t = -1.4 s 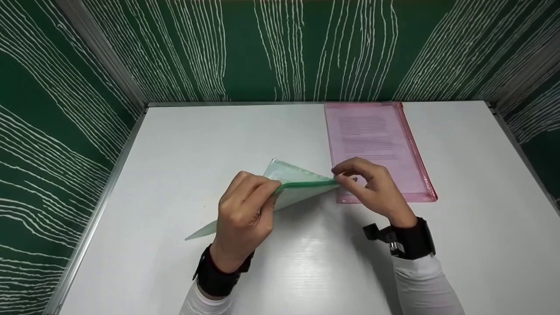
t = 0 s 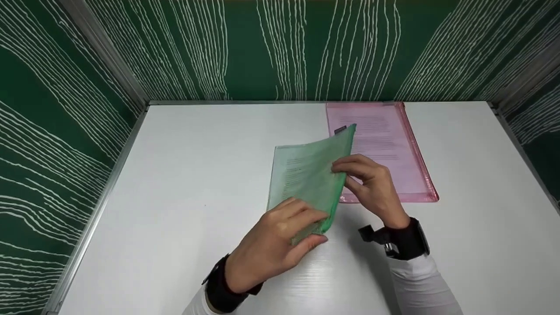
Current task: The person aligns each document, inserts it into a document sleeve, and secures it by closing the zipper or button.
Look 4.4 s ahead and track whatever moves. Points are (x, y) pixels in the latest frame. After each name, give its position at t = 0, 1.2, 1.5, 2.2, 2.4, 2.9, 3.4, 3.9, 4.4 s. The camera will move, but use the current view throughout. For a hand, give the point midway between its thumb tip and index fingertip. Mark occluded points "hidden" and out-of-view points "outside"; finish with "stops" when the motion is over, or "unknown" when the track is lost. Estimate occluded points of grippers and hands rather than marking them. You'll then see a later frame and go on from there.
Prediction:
green mesh zipper sleeve with document: (308, 182) (356, 192) (360, 192) (353, 177) (343, 171) (322, 153) (307, 140) (303, 136) (310, 128)
left hand: (339, 227) (318, 199) (321, 196) (312, 183) (300, 172) (280, 154) (265, 149) (262, 143) (271, 162)
right hand: (346, 172) (391, 159) (396, 158) (406, 154) (407, 153) (396, 144) (372, 158) (361, 169) (366, 160)

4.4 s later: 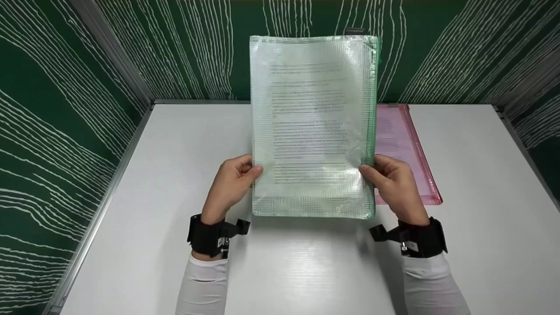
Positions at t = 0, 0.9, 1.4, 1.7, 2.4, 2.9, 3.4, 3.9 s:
green mesh zipper sleeve with document: (314, 129) (302, 126) (295, 131) (293, 134) (290, 139) (290, 142) (291, 146) (290, 151)
left hand: (275, 162) (263, 156) (260, 157) (260, 158) (259, 159) (259, 161) (261, 163) (262, 165)
right hand: (370, 162) (363, 168) (356, 169) (355, 171) (351, 174) (349, 176) (348, 177) (347, 180)

